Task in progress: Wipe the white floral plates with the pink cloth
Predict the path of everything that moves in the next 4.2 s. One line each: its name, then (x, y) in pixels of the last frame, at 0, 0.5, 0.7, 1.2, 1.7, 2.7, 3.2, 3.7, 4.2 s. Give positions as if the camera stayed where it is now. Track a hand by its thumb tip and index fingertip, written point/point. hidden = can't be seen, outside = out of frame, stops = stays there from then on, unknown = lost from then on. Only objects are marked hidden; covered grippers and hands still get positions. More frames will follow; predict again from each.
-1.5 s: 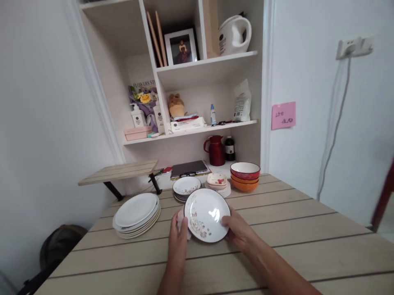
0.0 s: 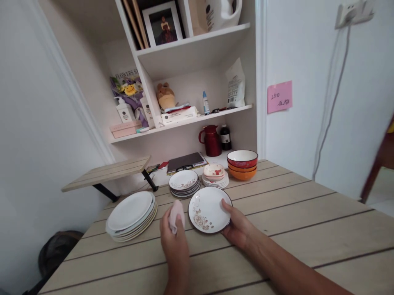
white floral plate with dark rim: (210, 210) (211, 210) (211, 210) (206, 215) (206, 218) (201, 224) (200, 233) (209, 209) (200, 230)
pink cloth: (177, 216) (205, 213) (195, 216) (198, 212) (192, 216) (205, 216) (183, 210) (208, 219) (183, 211)
left hand: (178, 216)/(172, 207) (204, 223)/(195, 203) (199, 224)/(194, 207) (209, 232)/(219, 219) (192, 226)/(188, 205) (198, 228)/(207, 214) (182, 222)/(183, 209) (202, 230)/(211, 217) (182, 222)/(183, 210)
right hand: (219, 200)/(213, 203) (222, 196)/(208, 202) (221, 196)/(210, 200) (216, 198)/(205, 206) (216, 198)/(205, 207) (212, 202)/(199, 212) (209, 206)/(195, 215) (223, 192)/(208, 198) (211, 203)/(196, 213)

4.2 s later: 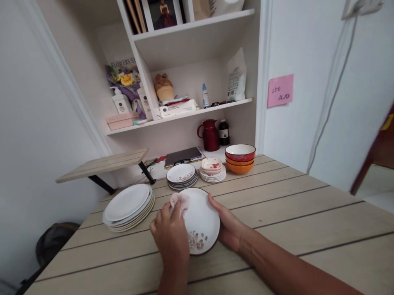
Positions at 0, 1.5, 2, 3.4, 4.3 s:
white floral plate with dark rim: (196, 220) (207, 196) (194, 218) stops
pink cloth: (180, 202) (201, 208) (178, 204) (178, 203) (201, 206)
left hand: (179, 213)/(180, 202) (195, 218)/(204, 211) (175, 214)/(178, 202) (173, 215)/(175, 199) (204, 218)/(193, 196)
right hand: (208, 195)/(193, 204) (225, 180)/(204, 185) (208, 195)/(190, 204) (205, 197)/(188, 205) (208, 194)/(189, 202)

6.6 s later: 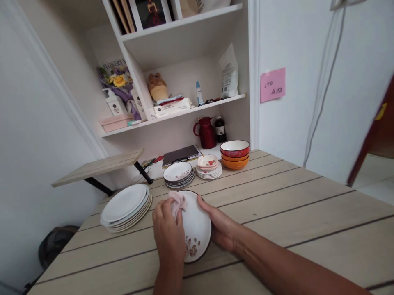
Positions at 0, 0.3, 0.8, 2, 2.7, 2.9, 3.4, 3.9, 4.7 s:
white floral plate with dark rim: (187, 226) (187, 225) (200, 195) (192, 214) (185, 229) (187, 223) (202, 192) (199, 199) (191, 219)
pink cloth: (177, 202) (184, 203) (205, 210) (175, 207) (191, 200) (196, 201) (205, 207) (203, 209) (178, 204)
left hand: (177, 209)/(174, 200) (185, 208)/(185, 203) (200, 217)/(206, 214) (174, 213)/(176, 206) (192, 209)/(194, 202) (195, 209)/(200, 205) (203, 216)/(210, 215) (197, 218)/(203, 207) (171, 210)/(173, 199)
right hand: (197, 196)/(182, 207) (198, 194)/(183, 206) (216, 177)/(196, 186) (203, 192)/(190, 201) (199, 196)/(183, 207) (202, 191)/(186, 204) (220, 174)/(202, 180) (214, 178)/(196, 186) (202, 191)/(186, 200)

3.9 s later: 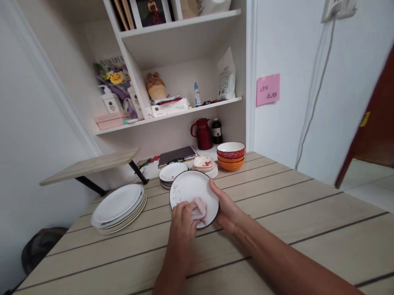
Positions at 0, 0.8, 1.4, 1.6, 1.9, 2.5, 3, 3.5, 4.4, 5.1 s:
white floral plate with dark rim: (194, 199) (186, 220) (193, 201) (186, 215) (186, 219) (192, 203) (183, 222) (186, 217) (182, 236) (195, 200)
pink cloth: (198, 210) (173, 204) (194, 209) (191, 208) (175, 206) (203, 213) (174, 208) (181, 204) (178, 201) (197, 210)
left hand: (192, 219)/(198, 208) (166, 210)/(168, 199) (186, 213)/(192, 205) (182, 212)/(187, 202) (168, 209)/(170, 200) (192, 215)/(200, 208) (169, 208)/(171, 200) (184, 213)/(178, 198) (169, 210)/(171, 201) (191, 215)/(197, 209)
right hand: (210, 179)/(191, 187) (198, 192)/(181, 201) (208, 182)/(192, 189) (199, 191)/(183, 199) (198, 193)/(182, 201) (208, 182)/(189, 191) (195, 196)/(178, 204) (198, 193)/(183, 201) (191, 200)/(176, 212) (209, 181)/(191, 189)

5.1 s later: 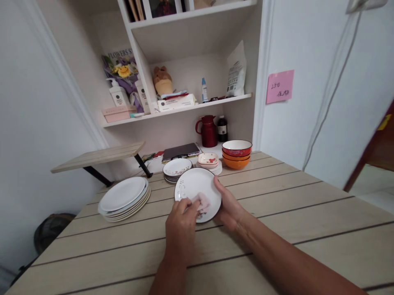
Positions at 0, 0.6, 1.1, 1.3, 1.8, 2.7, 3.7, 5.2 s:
white floral plate with dark rim: (198, 195) (184, 220) (204, 189) (199, 194) (188, 214) (204, 189) (201, 196) (198, 199)
pink cloth: (200, 204) (191, 197) (202, 204) (186, 198) (178, 196) (197, 203) (195, 208) (195, 197)
left hand: (194, 209)/(200, 203) (184, 205)/(188, 195) (193, 211)/(201, 205) (179, 205)/(183, 196) (174, 204)/(176, 194) (188, 209)/(196, 202) (192, 215)/(191, 197) (183, 203)/(191, 192)
right hand: (213, 177)/(195, 184) (198, 190)/(182, 201) (220, 172)/(202, 177) (215, 175)/(199, 180) (198, 190)/(185, 198) (218, 171)/(202, 176) (214, 175)/(197, 184) (208, 181)/(196, 190)

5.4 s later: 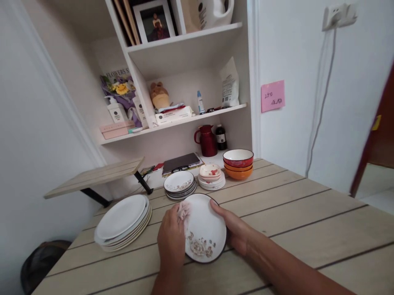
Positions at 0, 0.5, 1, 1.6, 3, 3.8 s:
white floral plate with dark rim: (201, 228) (206, 216) (196, 240) (209, 213) (201, 223) (203, 224)
pink cloth: (184, 212) (208, 225) (187, 212) (213, 227) (200, 226) (202, 233)
left hand: (179, 219)/(181, 206) (195, 232)/(205, 222) (178, 221)/(182, 210) (200, 234)/(211, 224) (187, 218)/(192, 211) (189, 217)/(194, 209)
right hand: (209, 201)/(200, 212) (217, 195)/(204, 203) (205, 208)/(193, 220) (220, 193)/(205, 200) (210, 202)/(214, 191) (216, 242)/(198, 222)

